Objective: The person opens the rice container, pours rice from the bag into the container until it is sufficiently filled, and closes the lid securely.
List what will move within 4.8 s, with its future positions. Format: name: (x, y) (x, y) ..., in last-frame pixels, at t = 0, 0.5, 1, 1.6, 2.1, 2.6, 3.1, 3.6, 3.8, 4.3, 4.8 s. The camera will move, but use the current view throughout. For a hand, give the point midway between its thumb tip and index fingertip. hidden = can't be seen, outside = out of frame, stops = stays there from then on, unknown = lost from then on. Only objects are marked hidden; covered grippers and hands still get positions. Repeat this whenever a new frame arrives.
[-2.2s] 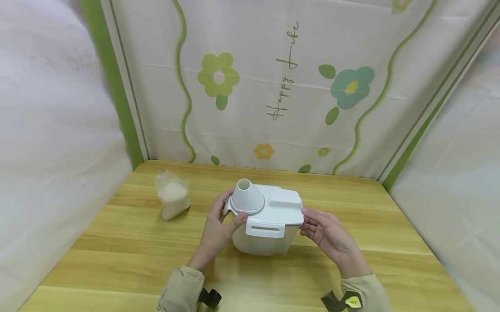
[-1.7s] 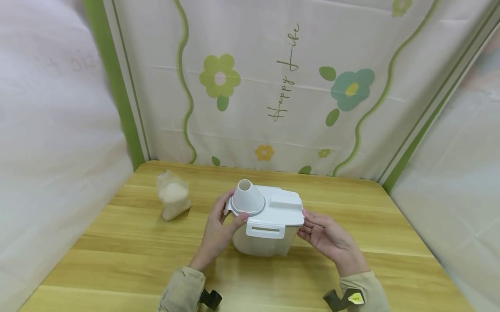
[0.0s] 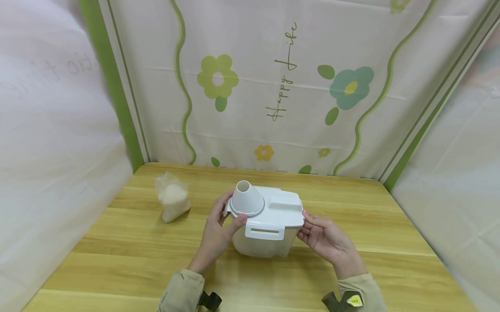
left hand: (239, 204) (240, 205) (239, 204) (238, 204) (231, 215) (241, 222) (246, 226) stops
right hand: (302, 215) (304, 214) (303, 213) (306, 212) (307, 213) (306, 213) (306, 213) (310, 210) (320, 199) (294, 198) (280, 200)

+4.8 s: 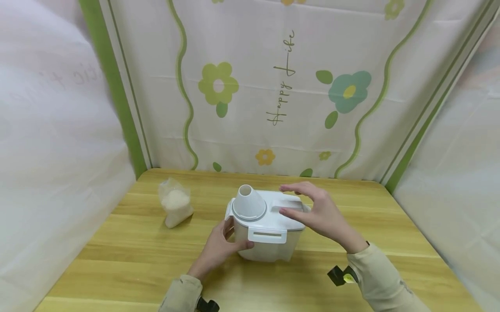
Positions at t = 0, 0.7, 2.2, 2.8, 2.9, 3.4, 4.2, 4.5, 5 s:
white container lid with cone spout: (268, 211) (268, 211) (268, 211) (268, 211) (268, 211) (269, 209) (276, 205) (281, 203) (286, 203)
right hand: (282, 203) (275, 204) (273, 206) (273, 206) (273, 206) (276, 203) (288, 199) (294, 197) (300, 198)

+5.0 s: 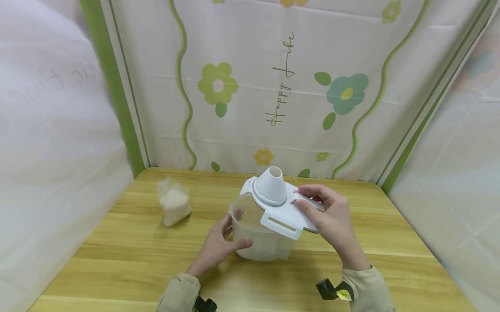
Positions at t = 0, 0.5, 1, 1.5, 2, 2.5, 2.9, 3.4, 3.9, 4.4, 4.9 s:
white container lid with cone spout: (284, 203) (289, 201) (297, 200) (304, 200) (315, 201) (330, 203) (342, 208) (357, 213) (362, 220) (367, 224) (368, 228)
right hand: (298, 198) (303, 197) (312, 197) (319, 196) (331, 198) (346, 201) (358, 207) (372, 213) (377, 220) (382, 227) (382, 230)

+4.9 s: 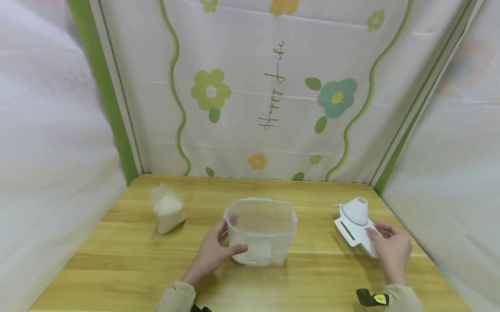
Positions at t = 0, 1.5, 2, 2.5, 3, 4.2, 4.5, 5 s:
white container lid with cone spout: (361, 227) (363, 233) (364, 235) stops
right hand: (375, 229) (378, 236) (378, 238) (377, 239) (377, 239) (384, 232) (379, 223) (318, 218)

